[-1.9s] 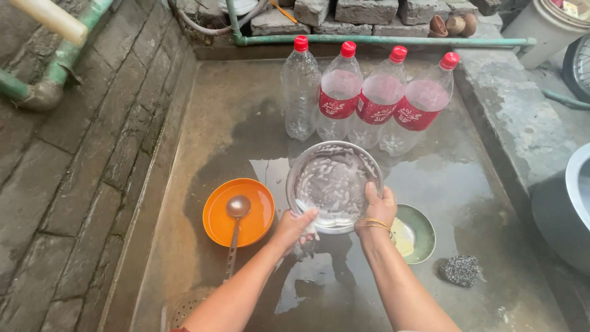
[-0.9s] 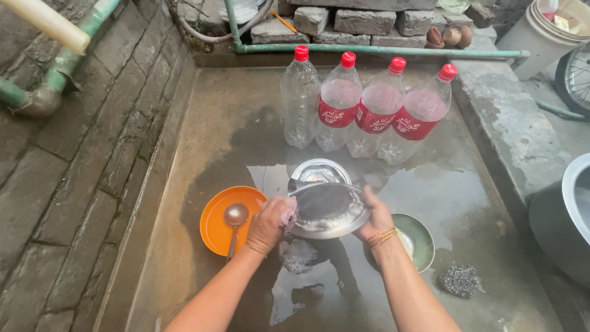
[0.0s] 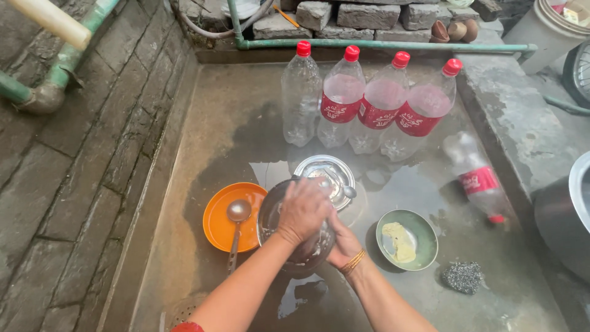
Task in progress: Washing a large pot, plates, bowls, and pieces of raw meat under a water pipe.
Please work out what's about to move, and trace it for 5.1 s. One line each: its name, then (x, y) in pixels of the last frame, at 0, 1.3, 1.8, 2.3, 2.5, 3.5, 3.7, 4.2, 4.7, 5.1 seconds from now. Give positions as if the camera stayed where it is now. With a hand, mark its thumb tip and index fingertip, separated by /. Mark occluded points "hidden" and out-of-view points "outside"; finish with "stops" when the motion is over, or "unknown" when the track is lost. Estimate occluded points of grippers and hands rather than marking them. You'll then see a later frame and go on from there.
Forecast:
round steel plate: (295, 231) (319, 206) (309, 229) (305, 228) (313, 247) (317, 241) (319, 239) (325, 253) stops
ribbed steel tumbler: hidden hidden hidden (311, 190) (311, 190) (312, 188) (311, 187) (354, 220) (334, 238) (328, 256)
pink dishcloth: (318, 187) (322, 213) (287, 181) (267, 198) (269, 192) (295, 188) hidden hidden hidden hidden
left hand: (325, 206)/(330, 193) (326, 224)/(327, 202) (288, 181)/(290, 172) (261, 189)/(266, 187) (257, 182)/(263, 179) (306, 187)/(294, 187) (302, 188)/(295, 192) (338, 230)/(333, 225) (339, 267)/(340, 258) (321, 283)/(331, 273)
right hand: (336, 210)/(313, 206) (358, 204)/(333, 199) (345, 214)/(327, 208) (320, 238)/(311, 222) (309, 281)/(294, 260) (319, 281)/(310, 262) (321, 270)/(315, 252) (375, 200)/(350, 206) (345, 214)/(339, 214) (331, 230)/(327, 233)

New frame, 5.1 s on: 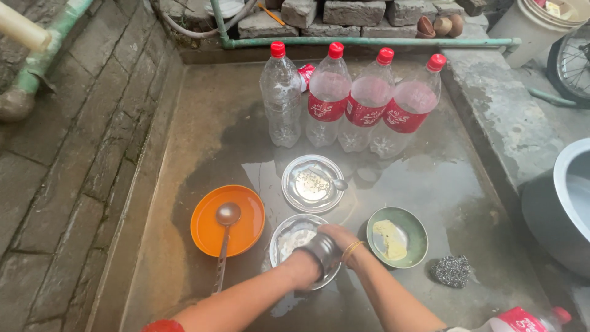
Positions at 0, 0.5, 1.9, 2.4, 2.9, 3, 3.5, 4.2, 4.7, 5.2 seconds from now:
ribbed steel tumbler: (320, 252) (324, 231) (335, 214) (310, 225) (291, 207) (292, 209) (297, 215) (303, 219) (304, 206) (285, 175)
pink dishcloth: hidden hidden (317, 199) (310, 198) hidden hidden hidden (311, 191) (288, 198) (269, 204)
left hand: (314, 279)/(324, 269) (336, 258)/(334, 256) (315, 206)/(322, 202) (318, 193)/(314, 188) (324, 217)/(324, 208) (330, 222)/(332, 203) (313, 188)/(322, 192) (318, 199)/(321, 186) (283, 188)/(290, 192) (264, 190)/(271, 192)
right hand: (322, 227)/(318, 229) (338, 210)/(331, 207) (329, 220)/(324, 208) (304, 238)/(300, 231) (309, 229)/(305, 221) (314, 226)/(310, 219) (306, 235)/(305, 222) (312, 229)/(308, 223) (303, 219)/(307, 212) (286, 189)/(285, 186)

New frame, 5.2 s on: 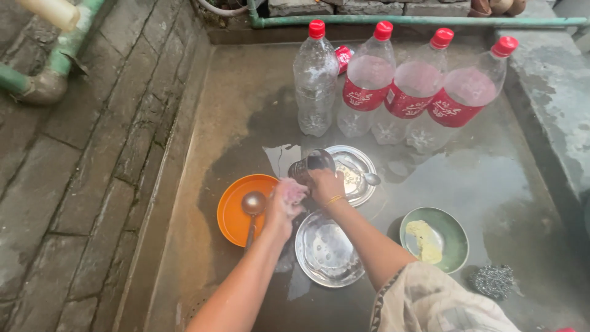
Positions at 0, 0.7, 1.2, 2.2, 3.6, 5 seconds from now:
ribbed steel tumbler: (311, 168) (288, 174) stops
pink dishcloth: (291, 196) (278, 185) (294, 189) (315, 204) (333, 201) (304, 210)
small steel spoon: (368, 177) (370, 175) hidden hidden (345, 194) hidden
left hand: (287, 181)/(294, 183) (263, 179)/(276, 175) (281, 182)/(293, 178) (315, 212)/(314, 200) (342, 206)/(340, 209) (313, 197)/(308, 195)
right hand: (309, 181)/(309, 177) (343, 179)/(333, 168) (360, 190)/(356, 188) (320, 210)/(317, 206) (344, 178)/(343, 178) (358, 196)/(360, 202)

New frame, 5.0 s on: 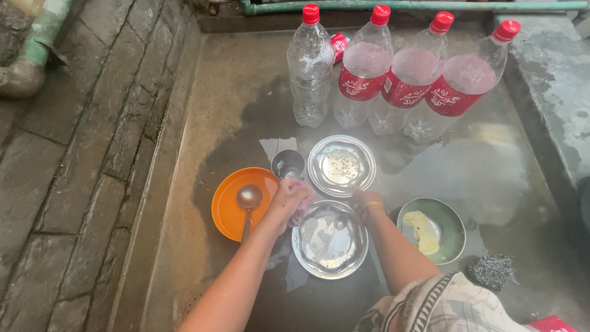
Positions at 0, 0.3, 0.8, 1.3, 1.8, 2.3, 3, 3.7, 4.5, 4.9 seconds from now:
round steel plate: (341, 166) (346, 159) (351, 179) (325, 188) (334, 189) (336, 195) (339, 185) (341, 213) (368, 172) (353, 167)
pink dishcloth: (301, 203) (309, 201) (316, 168) (353, 191) (335, 196) (312, 186) (333, 199) (340, 181) (306, 186) (299, 181)
left hand: (310, 190)/(304, 188) (310, 180)/(311, 179) (316, 172)/(313, 154) (364, 230)/(360, 189) (351, 233)/(346, 196) (331, 216)/(327, 187) (341, 224)/(342, 195) (336, 187)/(334, 176) (331, 187)/(324, 182) (321, 182)/(314, 180)
right hand: (355, 188)/(357, 194) (362, 176)/(365, 174) (387, 167)/(379, 161) (373, 181)/(348, 176) (376, 180)/(349, 173) (372, 185)/(362, 171) (378, 178)/(364, 166) (346, 190)/(345, 180) (404, 157)/(412, 165) (381, 169)/(387, 162)

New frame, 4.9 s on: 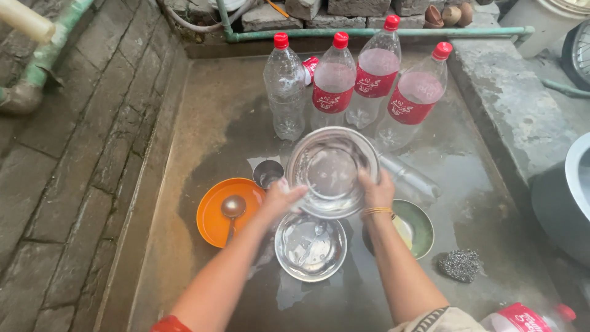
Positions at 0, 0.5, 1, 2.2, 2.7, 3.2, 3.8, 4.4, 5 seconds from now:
round steel plate: (333, 172) (326, 193) (342, 160) (293, 212) (322, 191) (304, 202) (339, 187) stops
long steel ladle: (231, 226) (231, 226) (231, 226) (231, 226) (231, 226) (231, 226) (231, 226) (216, 231) (212, 236)
pink dishcloth: (285, 188) (304, 174) (296, 194) (319, 180) (304, 193) (275, 168) hidden hidden hidden
left hand: (305, 188)/(300, 188) (309, 189)/(308, 181) (318, 190)/(316, 187) (335, 203)/(338, 184) (315, 206)/(314, 185) (279, 172)/(279, 162) (246, 207)/(233, 208) (234, 227)/(227, 228) (246, 220)/(243, 228)
right hand: (359, 174)/(365, 168) (337, 178)/(348, 171) (378, 155)/(381, 158) (341, 197)/(318, 193) (363, 192)/(336, 185) (332, 197)/(322, 191) (345, 215)/(330, 200) (345, 218)/(334, 202) (281, 223)/(275, 215)

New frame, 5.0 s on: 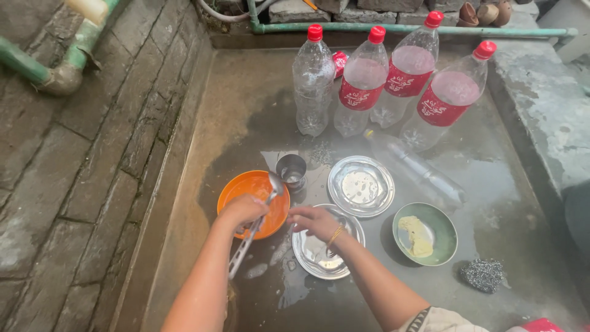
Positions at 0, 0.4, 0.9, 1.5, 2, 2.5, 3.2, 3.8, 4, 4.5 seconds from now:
long steel ladle: (255, 225) (308, 215) (316, 208) (336, 200) (353, 183) (337, 196) (352, 192) (384, 176) (366, 171) (394, 153)
pink dishcloth: hidden (279, 180) (308, 163) (311, 159) (324, 151) (307, 146) (304, 143) (339, 145) (338, 139) (367, 183)
left hand: (265, 213)/(260, 221) (296, 188)/(289, 196) (323, 187)/(320, 178) (302, 149)/(306, 146) (340, 163)/(331, 148) (294, 137)/(305, 136) (296, 137)/(300, 135) (331, 132)/(346, 137) (325, 123)/(339, 127) (357, 166)/(359, 167)
right hand: (299, 218)/(293, 209) (317, 200)/(311, 199) (313, 211)/(313, 211) (324, 207)/(322, 211) (333, 192)/(333, 186) (324, 214)/(316, 220) (345, 223)/(342, 233) (334, 211)/(328, 213) (327, 223)/(323, 231) (347, 217)/(343, 224)

